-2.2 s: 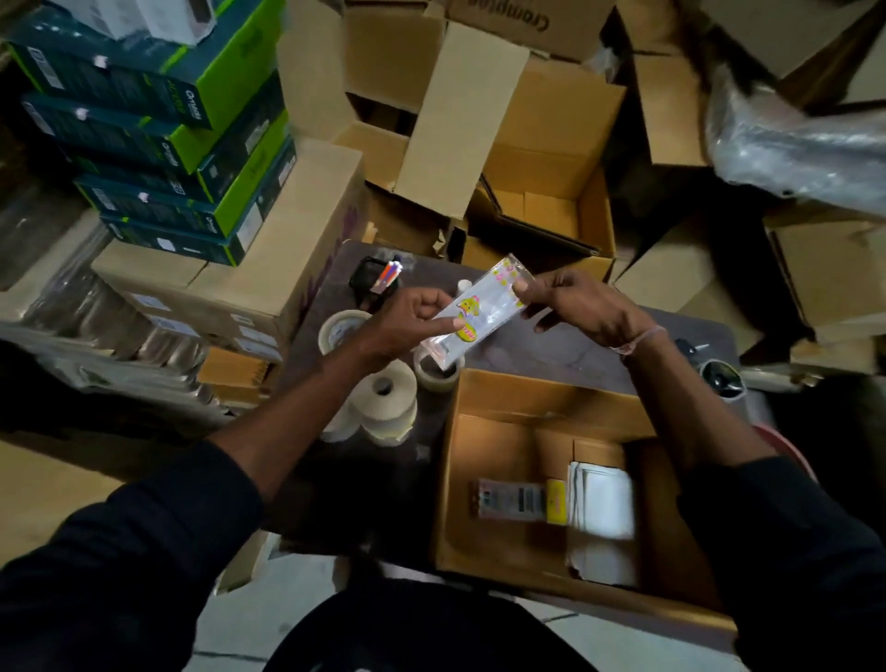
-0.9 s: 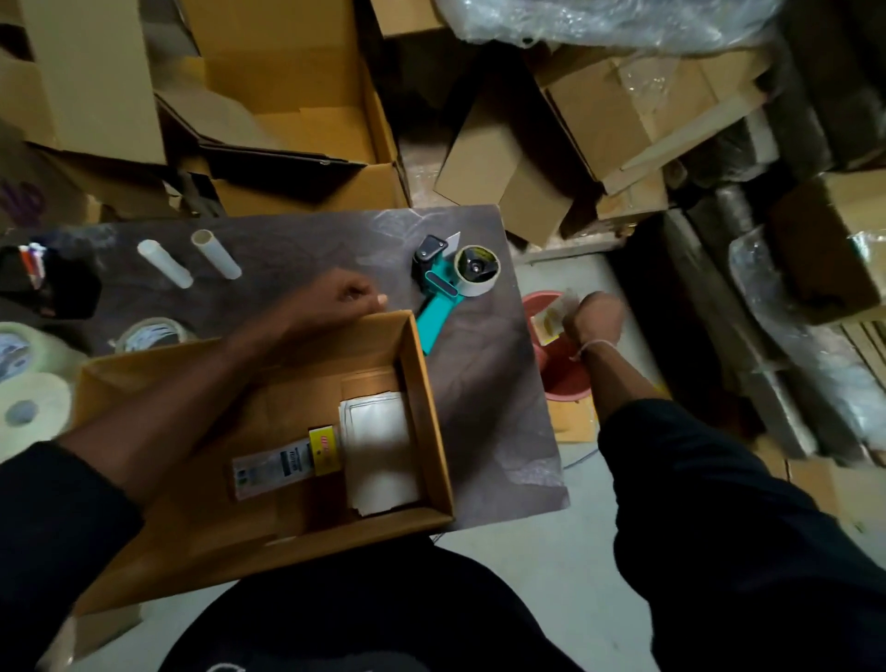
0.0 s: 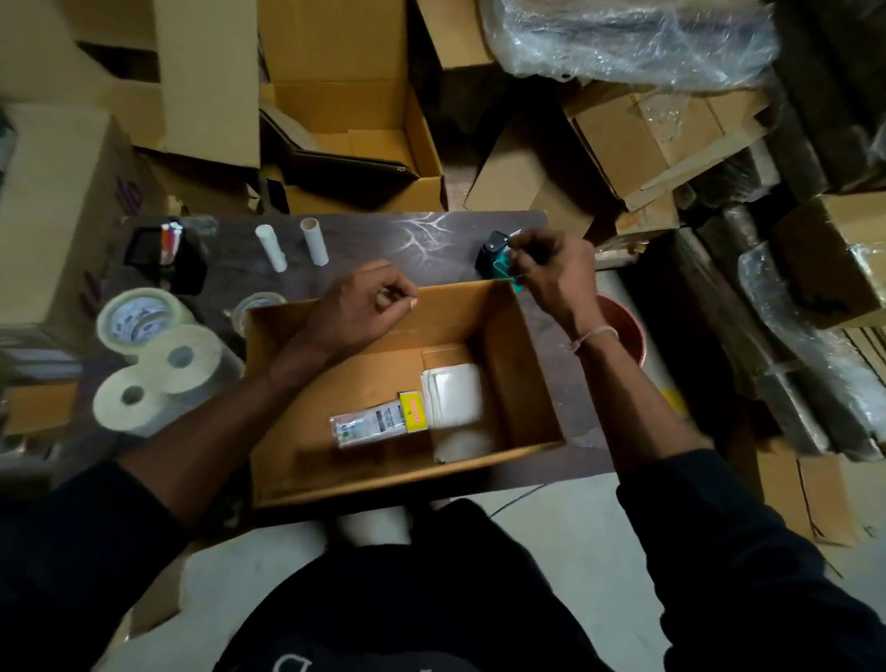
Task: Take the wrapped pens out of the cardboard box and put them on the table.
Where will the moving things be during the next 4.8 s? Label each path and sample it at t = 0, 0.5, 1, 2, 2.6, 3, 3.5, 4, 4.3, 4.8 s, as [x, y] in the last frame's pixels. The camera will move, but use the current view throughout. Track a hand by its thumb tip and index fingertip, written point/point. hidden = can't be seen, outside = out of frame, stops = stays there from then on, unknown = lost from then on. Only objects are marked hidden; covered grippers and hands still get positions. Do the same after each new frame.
clear pen wrapper with yellow header: [378, 420] [378, 420] [384, 417] [371, 369] [332, 307] [308, 295] [293, 289] [293, 287] [284, 288] [279, 288]
bunch of colored pens: [368, 423] [368, 423] [373, 423] [366, 380] [340, 320] [323, 306] [312, 299] stops
left hand: [411, 301]/[410, 295] [374, 407]/[372, 376] [392, 433]/[380, 410] [376, 382]/[381, 364] [344, 304]/[334, 291] [318, 284]/[306, 277] [303, 279]/[294, 274] [308, 284]/[299, 274] [274, 275]/[275, 269] [276, 277]/[277, 268]
right hand: [521, 256]/[514, 247] [431, 361]/[425, 359] [416, 416]/[429, 399] [411, 300]/[399, 325] [371, 331]/[368, 334] [373, 330]/[381, 322] [356, 320]/[362, 312] [351, 317]/[349, 304] [349, 309]/[347, 304] [337, 315]/[338, 314]

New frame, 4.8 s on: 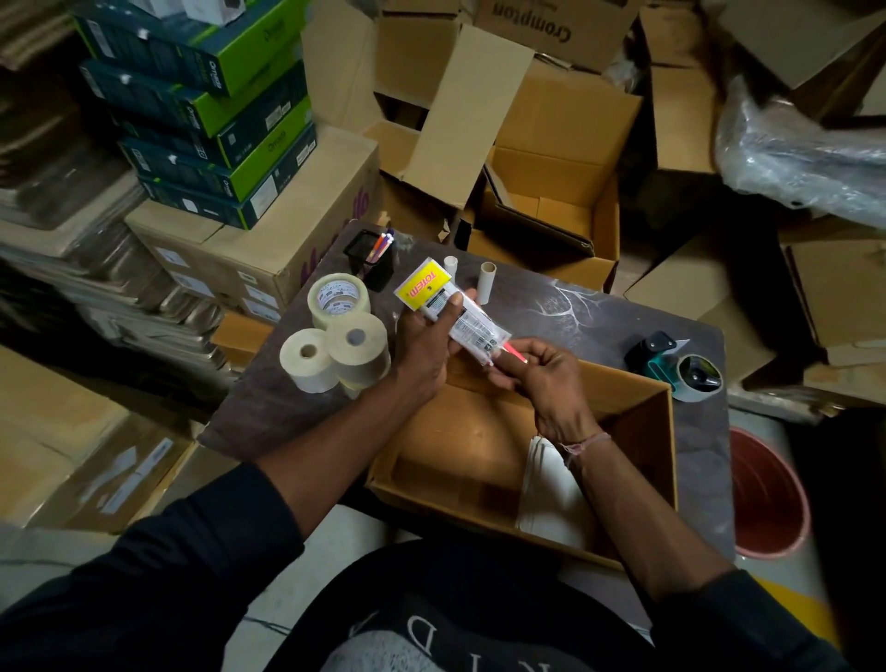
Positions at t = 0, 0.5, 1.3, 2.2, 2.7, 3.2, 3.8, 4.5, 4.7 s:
clear pen wrapper with yellow header: [454, 313] [450, 305] [429, 298] [303, 322] [305, 350] [357, 314] [556, 310] [818, 460] [790, 499]
bunch of colored pens: [478, 333] [477, 329] [485, 331] [371, 236] [366, 247] [376, 242] stops
left hand: [459, 304]/[460, 296] [444, 285]/[448, 277] [426, 284]/[422, 274] [303, 305]/[298, 301] [304, 329]/[301, 324] [357, 294]/[352, 290] [556, 322]/[533, 315] [762, 417]/[764, 411] [753, 446]/[738, 432]
right hand: [496, 354]/[494, 354] [491, 354]/[490, 350] [493, 336]/[488, 331] [389, 213]/[384, 211] [373, 228]/[372, 219] [389, 218]/[392, 227] [595, 270]/[597, 269] [855, 444]/[851, 440] [808, 496]/[811, 493]

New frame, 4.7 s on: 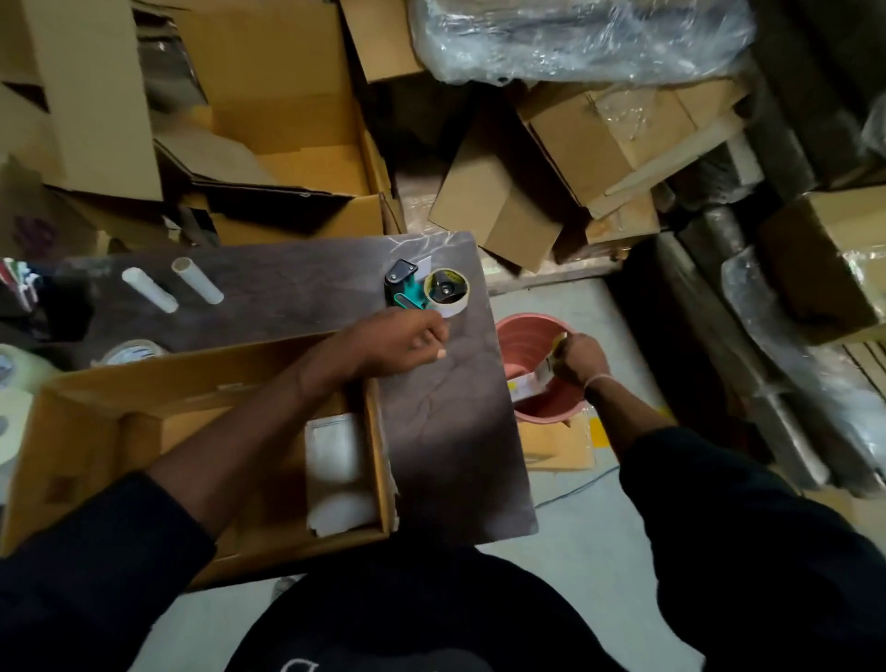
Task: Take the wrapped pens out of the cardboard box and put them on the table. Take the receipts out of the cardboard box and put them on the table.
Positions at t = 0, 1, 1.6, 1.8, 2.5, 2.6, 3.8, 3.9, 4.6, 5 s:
stack of white receipts: [341, 474] [341, 474] [346, 468] [349, 470] [315, 473] [302, 467] [88, 333] [67, 334] [37, 316] [18, 371]
left hand: [446, 355]/[442, 344] [263, 356]/[269, 328] [106, 396]/[145, 351] [124, 385]/[146, 352] [110, 387]/[141, 347] [115, 388]/[146, 347] [35, 345]/[55, 314] [12, 344]/[24, 313] outside outside
right hand: [555, 359]/[562, 354] [369, 274]/[363, 283] [310, 486]/[295, 404] [312, 489]/[317, 397] [268, 469]/[266, 443] [249, 464]/[243, 421] [75, 410]/[54, 371] [88, 414]/[70, 361] [6, 355]/[39, 343] outside

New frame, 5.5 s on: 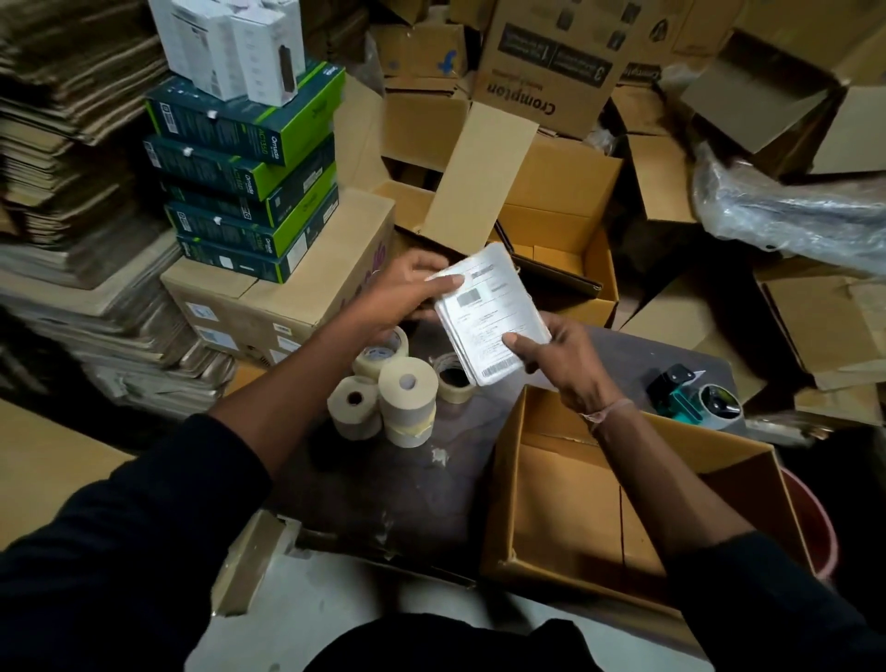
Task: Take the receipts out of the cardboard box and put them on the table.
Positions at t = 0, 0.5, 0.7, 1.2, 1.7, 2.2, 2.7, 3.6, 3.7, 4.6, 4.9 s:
stack of white receipts: [489, 313] [473, 326] [475, 324] [472, 315] [487, 304] [438, 319] [373, 368] [369, 456] [357, 461] [352, 473] [347, 473]
left hand: [460, 285]/[446, 268] [452, 318]/[449, 305] [442, 320]/[445, 306] [442, 304]/[440, 295] [466, 303]/[458, 288] [431, 323]/[427, 291] [345, 384]/[337, 354] [330, 474]/[330, 448] [323, 477]/[316, 448] [307, 478]/[283, 478] [307, 464]/[295, 462]
right hand: [509, 336]/[509, 324] [495, 337]/[507, 339] [499, 335]/[511, 339] [506, 323]/[516, 326] [529, 305]/[538, 309] [468, 329]/[464, 309] [382, 400]/[380, 362] [369, 483]/[371, 458] [365, 478]/[367, 451] [374, 472]/[378, 459] [389, 462]/[392, 450]

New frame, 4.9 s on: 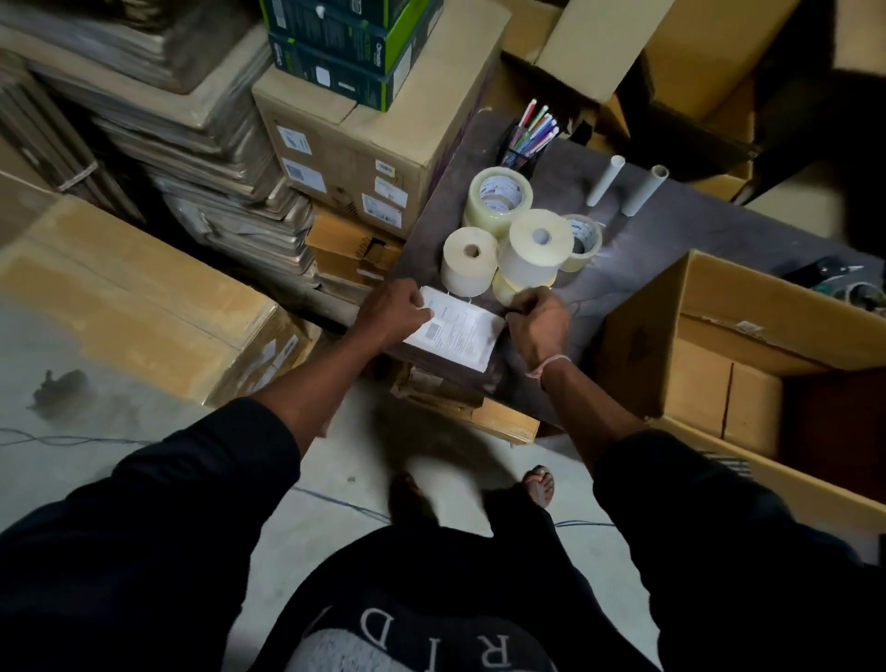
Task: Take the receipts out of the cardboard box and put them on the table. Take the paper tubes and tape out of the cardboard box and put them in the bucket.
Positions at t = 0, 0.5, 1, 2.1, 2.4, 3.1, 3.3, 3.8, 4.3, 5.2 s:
stack of white receipts: [454, 327] [482, 326] stops
white paper tube: [605, 182] [605, 182] [605, 182] [610, 182] [679, 169] outside outside outside hidden hidden
white paper tube with brown core: [644, 191] [644, 191] [644, 191] [648, 189] [707, 189] outside outside outside hidden hidden
teal tape dispenser: [831, 281] [831, 281] [831, 281] [831, 281] [831, 281] [831, 281] [831, 281] [831, 281] [831, 281] [794, 308]
left hand: [431, 310]/[418, 307] [575, 237]/[566, 244] [721, 251]/[699, 243] [620, 178]/[618, 168] [694, 168]/[690, 152] outside outside outside outside [826, 339]/[794, 321]
right hand: [512, 318]/[515, 307] [652, 203]/[645, 191] [768, 266]/[750, 257] [671, 176]/[659, 177] [732, 174]/[736, 161] outside outside outside outside [875, 314]/outside

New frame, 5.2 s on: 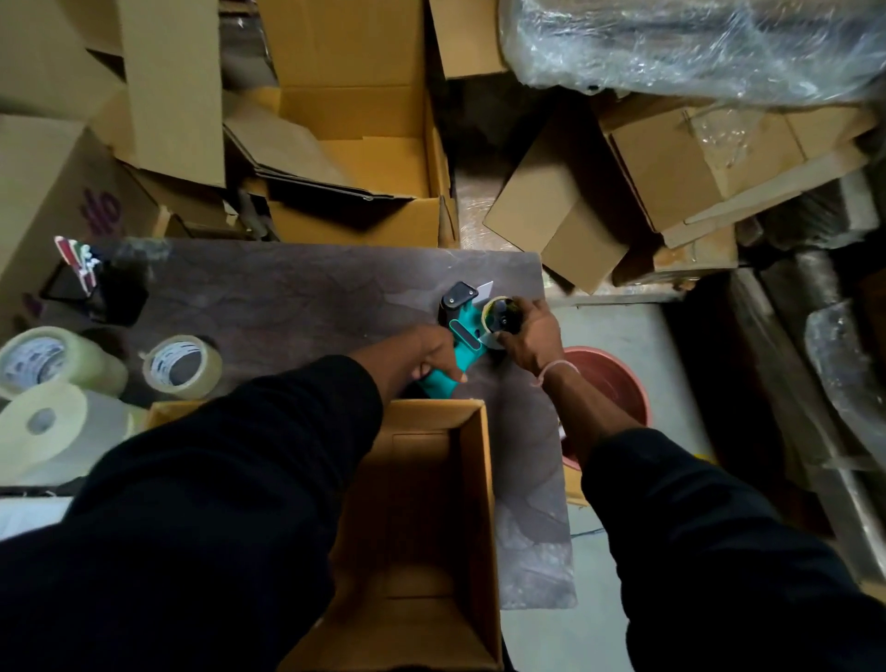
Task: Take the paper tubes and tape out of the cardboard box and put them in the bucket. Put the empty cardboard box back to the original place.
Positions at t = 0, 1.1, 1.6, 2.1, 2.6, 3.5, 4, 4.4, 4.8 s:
nearly empty tape roll with yellow core: [501, 321] [463, 317] [464, 312] [490, 298] [584, 327] [590, 472] hidden hidden hidden
teal tape dispenser: [462, 338] [428, 324] [434, 335] [439, 324] [430, 318] stops
open brown cardboard box: [353, 533] [353, 533] [353, 533] [353, 533] [353, 533] [353, 533] [336, 520] [345, 568] [362, 577]
left hand: [463, 379]/[436, 367] [439, 353]/[415, 267] [445, 348]/[429, 275] [450, 355]/[429, 274] [514, 317]/[515, 282] [448, 342]/[443, 326] [271, 428]/[275, 402] [247, 450]/[268, 430] [262, 470]/[282, 407]
right hand: [496, 338]/[508, 305] [462, 313]/[466, 295] [464, 311]/[473, 297] [490, 293]/[500, 294] [597, 359]/[592, 356] [527, 339]/[514, 348] [377, 439]/[386, 414] [411, 488]/[425, 457] [432, 512]/[445, 486]

